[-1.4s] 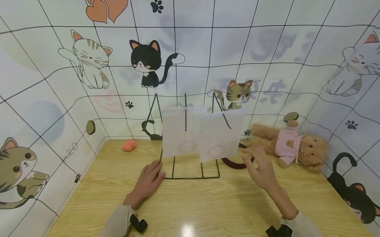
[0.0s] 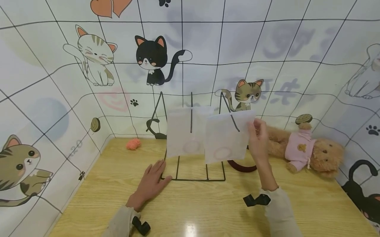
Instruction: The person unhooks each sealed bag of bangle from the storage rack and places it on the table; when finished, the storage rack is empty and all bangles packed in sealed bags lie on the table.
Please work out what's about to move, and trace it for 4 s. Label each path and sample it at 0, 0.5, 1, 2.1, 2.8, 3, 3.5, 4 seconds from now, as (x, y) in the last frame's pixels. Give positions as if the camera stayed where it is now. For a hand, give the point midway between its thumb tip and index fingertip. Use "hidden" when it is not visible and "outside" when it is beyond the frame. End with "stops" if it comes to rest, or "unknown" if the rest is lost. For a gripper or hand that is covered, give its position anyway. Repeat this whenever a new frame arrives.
right hand: (253, 121) (252, 124) (257, 122) (256, 126) (254, 128) (250, 129) (250, 125) (246, 125)

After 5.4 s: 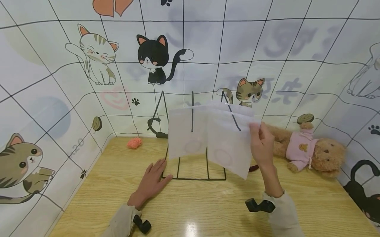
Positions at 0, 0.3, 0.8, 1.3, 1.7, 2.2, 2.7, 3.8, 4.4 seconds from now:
sealed bag with pink bangle: (231, 142) (232, 144) (233, 146) (234, 149) (235, 151) (235, 151) (237, 152) (244, 155) (252, 155)
right hand: (253, 126) (255, 125) (258, 128) (261, 127) (263, 129) (266, 131) (267, 131) (276, 134) (289, 138)

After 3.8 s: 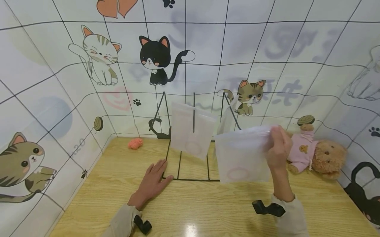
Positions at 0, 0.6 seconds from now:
sealed bag with pink bangle: (245, 155) (253, 156)
right hand: (277, 135) (290, 139)

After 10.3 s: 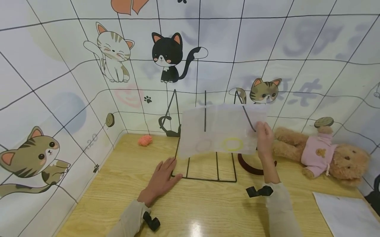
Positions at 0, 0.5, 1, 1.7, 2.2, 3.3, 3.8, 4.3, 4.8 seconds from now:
sealed bag with yellow bangle: (239, 129) (239, 130) (241, 132) (243, 136) (244, 139) (247, 144) (249, 145) (251, 147) (254, 149)
right hand: (262, 128) (267, 122) (266, 116) (271, 119) (271, 119) (276, 123) (278, 125) (281, 127) (284, 129)

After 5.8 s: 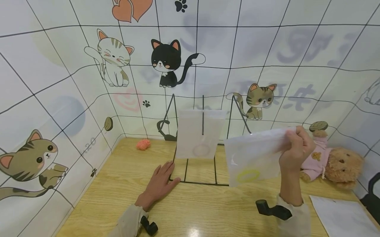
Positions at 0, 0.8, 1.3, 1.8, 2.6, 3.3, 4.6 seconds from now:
sealed bag with yellow bangle: (258, 157) (274, 162) (289, 188) (301, 221) (290, 221) (283, 222) hidden
right hand: (292, 135) (313, 139) (322, 158) (336, 186) unknown

